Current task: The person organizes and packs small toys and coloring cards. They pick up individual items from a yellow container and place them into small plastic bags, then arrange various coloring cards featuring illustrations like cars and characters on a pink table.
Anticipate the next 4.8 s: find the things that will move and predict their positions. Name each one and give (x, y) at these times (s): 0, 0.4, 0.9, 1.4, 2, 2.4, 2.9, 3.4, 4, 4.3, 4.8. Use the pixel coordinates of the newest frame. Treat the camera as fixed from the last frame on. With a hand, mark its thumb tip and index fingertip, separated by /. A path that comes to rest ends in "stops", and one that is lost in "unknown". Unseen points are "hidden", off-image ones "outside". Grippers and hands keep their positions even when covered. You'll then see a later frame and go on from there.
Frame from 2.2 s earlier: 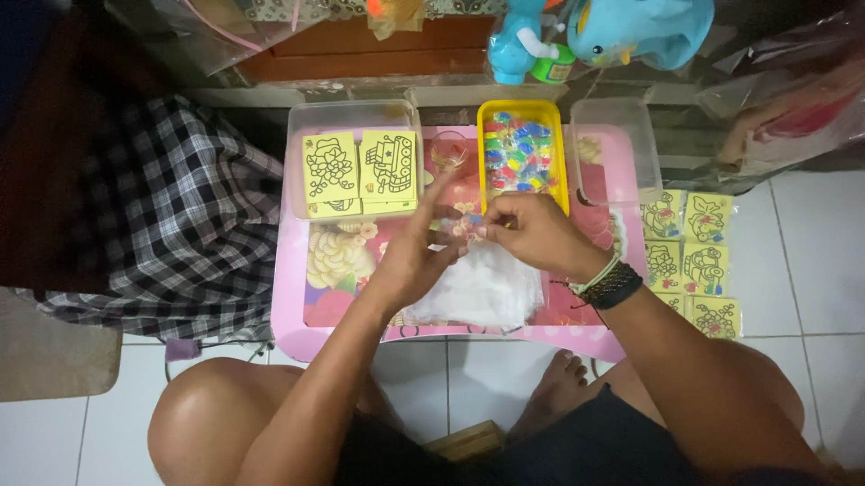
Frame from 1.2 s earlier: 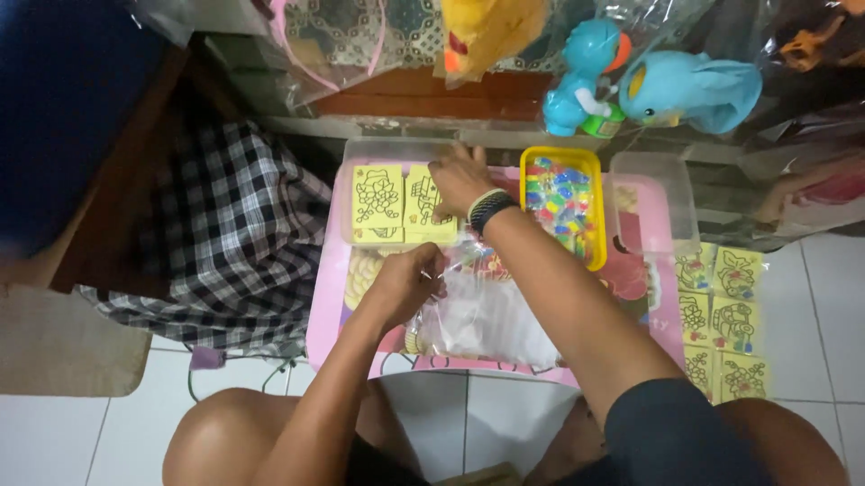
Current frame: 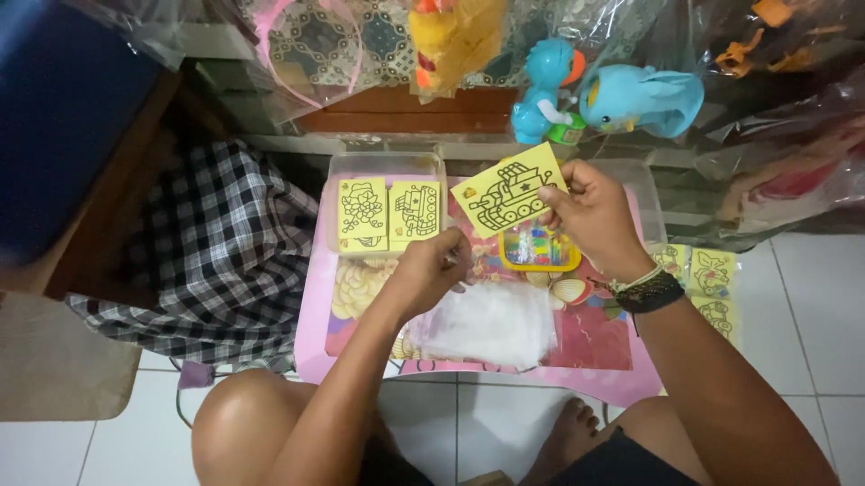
yellow tank coloring card: (510, 192) (529, 208) (522, 214) (531, 212) (527, 216) (515, 227) (510, 255) (506, 267) (492, 257) (487, 254) (472, 255)
small clear plastic bag: (473, 267) (486, 262) (479, 254) (489, 261) (500, 258) (503, 260) (505, 266) (500, 260) (492, 256) (486, 252) (471, 252)
left hand: (467, 275)/(473, 264) (476, 270)/(482, 254) (471, 261)/(460, 192) (485, 262)/(479, 210) (485, 251)/(496, 231) (493, 269)/(502, 254) (499, 257)/(504, 245) (495, 253)/(497, 244) (486, 263)/(494, 248) (478, 259)/(483, 247) (468, 257)/(473, 246)
right hand: (541, 189)/(544, 185) (562, 201)/(561, 198) (557, 206)/(551, 199) (569, 199)/(560, 190) (556, 205)/(543, 188) (555, 204)/(537, 191) (541, 219)/(533, 217) (525, 249)/(527, 249) (519, 226)/(524, 226) (527, 224)/(521, 219) (561, 242)/(553, 232)

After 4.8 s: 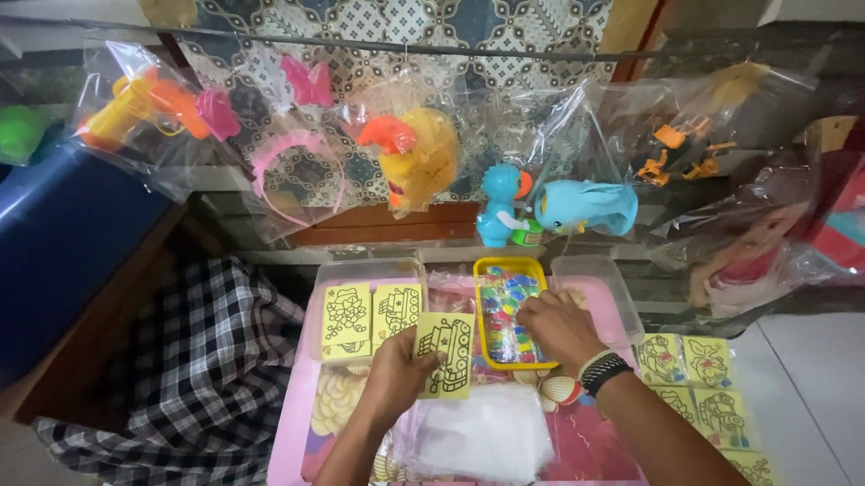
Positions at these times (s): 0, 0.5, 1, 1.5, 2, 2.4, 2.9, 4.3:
yellow tank coloring card: (443, 355) (441, 356) (447, 355) (454, 351) (460, 362) (467, 362) (472, 366) (401, 324)
small clear plastic bag: (443, 352) (442, 353) (447, 352) (454, 348) (461, 359) (467, 359) (472, 363) (401, 322)
small multicolored paint strip: hidden hidden (531, 292) (521, 306) (508, 309) (498, 311) (497, 357) (418, 328)
left hand: (441, 358)/(445, 345) (439, 357)/(442, 346) (445, 357)/(451, 346) (452, 353)/(456, 347) (455, 369)/(459, 350) (459, 371)/(459, 353) (462, 380)/(466, 361) (398, 335)/(401, 326)
right hand: (529, 331)/(521, 323) (528, 330)/(524, 325) (534, 290)/(532, 289) (521, 301)/(510, 295) (490, 322)/(477, 324) (511, 318)/(493, 306) (506, 331)/(482, 326) (464, 295)/(460, 299)

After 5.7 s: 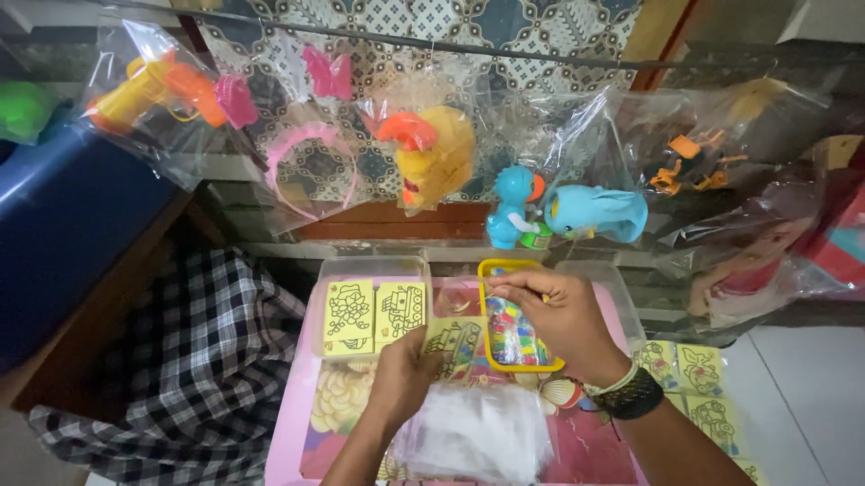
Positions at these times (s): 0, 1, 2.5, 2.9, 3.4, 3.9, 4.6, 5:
yellow tank coloring card: (453, 348) (470, 365) (470, 358) (466, 360) (453, 352) (460, 348) (462, 351) (462, 340)
small clear plastic bag: (453, 346) (470, 362) (470, 353) (466, 357) (453, 352) (460, 348) (462, 351) (462, 340)
small multicolored paint strip: (465, 352) (484, 378) (487, 367) (480, 373) (470, 362) (478, 353) (481, 357) (482, 349)
thin small stick: (482, 279) (464, 315) hidden hidden hidden hidden hidden hidden
left hand: (441, 360)/(447, 347) (459, 380)/(466, 354) (450, 326)/(429, 280) (461, 340)/(465, 317) (449, 334)/(451, 311) (452, 336)/(447, 324) (442, 341)/(437, 341) (440, 341)/(435, 335)
right hand: (503, 294)/(491, 283) (484, 327)/(475, 315) (504, 307)/(494, 317) (497, 310)/(492, 314) (478, 332)/(476, 307) (495, 328)/(492, 319) (486, 318)/(489, 313) (489, 322)/(491, 313)

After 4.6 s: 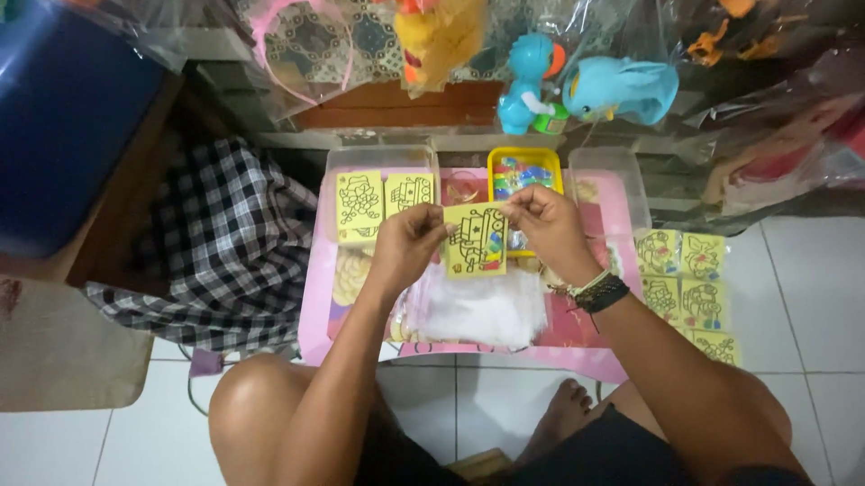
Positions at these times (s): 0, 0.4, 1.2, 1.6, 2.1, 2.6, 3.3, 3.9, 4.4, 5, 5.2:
yellow tank coloring card: (476, 240) (475, 230) (482, 227) (502, 225) (527, 223) (577, 227) (681, 259) (620, 255) (607, 258) (639, 251) (658, 248)
small clear plastic bag: (476, 240) (475, 230) (482, 227) (502, 225) (527, 223) (577, 227) (681, 259) (620, 255) (607, 258) (639, 251) (658, 248)
small multicolored paint strip: (495, 246) (495, 238) (501, 236) (523, 235) (546, 236) (598, 242) (697, 276) (631, 266) hidden hidden hidden
left hand: (455, 230)/(450, 230) (452, 230)/(448, 224) (455, 227)/(451, 222) (451, 234)/(450, 225) (456, 291)/(466, 282) (439, 314)/(457, 292) (427, 308)/(444, 276) unknown
right hand: (501, 208)/(504, 203) (504, 213)/(507, 204) (510, 214)/(513, 212) (531, 213)/(533, 212) (556, 213)/(556, 211) (612, 223)/(608, 220) (710, 262)/(708, 263) (642, 252)/(639, 254) (635, 252)/(639, 249) (619, 210)/(613, 201) (497, 295)/(494, 241)

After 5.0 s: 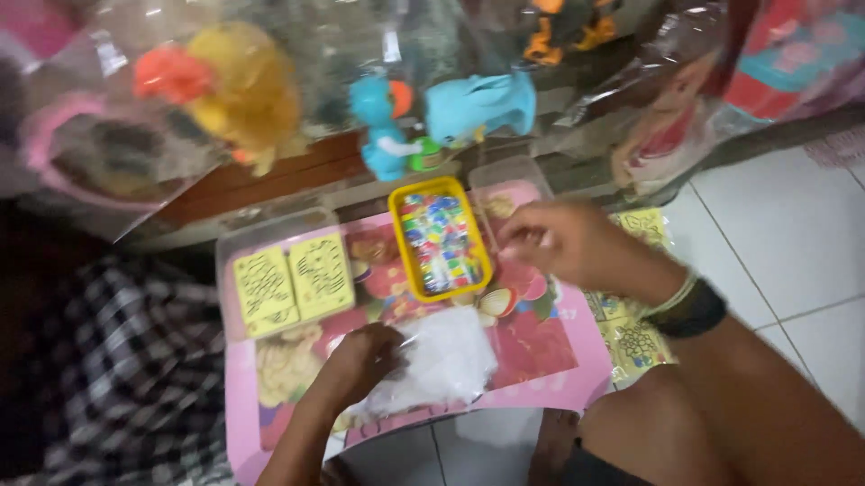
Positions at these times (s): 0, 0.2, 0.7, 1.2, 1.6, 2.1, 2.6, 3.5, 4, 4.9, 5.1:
small clear plastic bag: hidden (406, 354) (384, 312) (385, 318) (387, 303) (387, 315) (383, 314) (387, 331) (388, 332) (416, 344) (405, 350)
left hand: (392, 364)/(399, 350) (387, 366)/(393, 345) (353, 332)/(341, 314) (377, 322)/(367, 303) (380, 321)/(378, 308) (380, 336)/(379, 320) (367, 321)/(372, 309) (380, 338)/(382, 317) (371, 323)/(387, 315) (401, 343)/(406, 332) (400, 346)/(404, 342)
right hand: (517, 254)/(510, 244) (427, 362)/(415, 303) (430, 292)/(430, 288) (402, 319)/(400, 311) (392, 306)/(397, 274) (403, 323)/(395, 303) (399, 322)/(393, 291) (396, 309)/(398, 317) (390, 332)/(402, 331) (347, 272)/(337, 266) (304, 269)/(298, 245)

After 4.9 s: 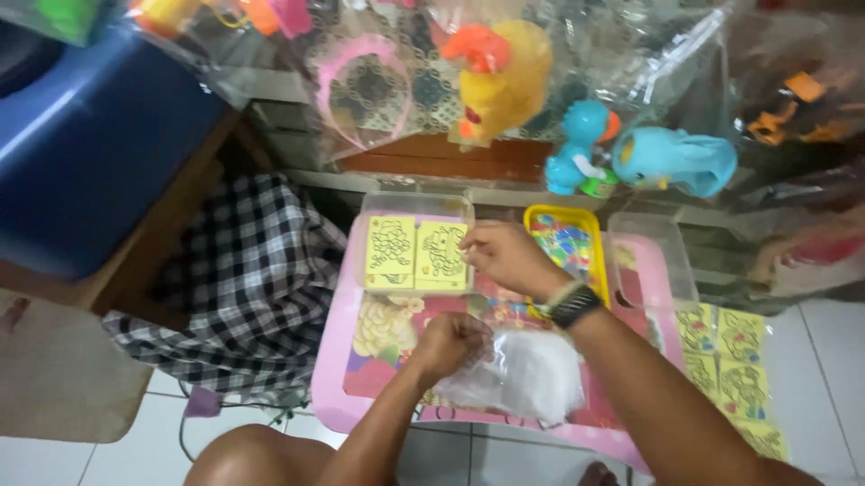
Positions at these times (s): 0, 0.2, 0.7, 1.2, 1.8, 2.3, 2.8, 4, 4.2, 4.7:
small clear plastic bag: (497, 351) (489, 352) (482, 336) (492, 338) (500, 344) (499, 353) (501, 341) (511, 345) stops
yellow grapes coloring card: (391, 246) (388, 251) (381, 248) (543, 238) (544, 279) (525, 325) (513, 334) (522, 343) (517, 340) (523, 342)
left hand: (483, 345)/(490, 336) (486, 346)/(489, 344) (482, 337)/(478, 343) (485, 326)/(491, 319) (498, 336)/(505, 322) (499, 340)/(499, 339) (504, 339)/(497, 338) (510, 355)/(512, 352) (503, 349)/(499, 348) (508, 354)/(505, 351)
right hand: (471, 262)/(463, 253) (416, 247)/(415, 224) (403, 237)/(403, 223) (576, 231)/(579, 237) (569, 265)/(563, 270) (545, 302)/(534, 301) (528, 320)/(531, 312) (537, 300)/(532, 298) (569, 276)/(559, 270) (537, 314)/(533, 323)

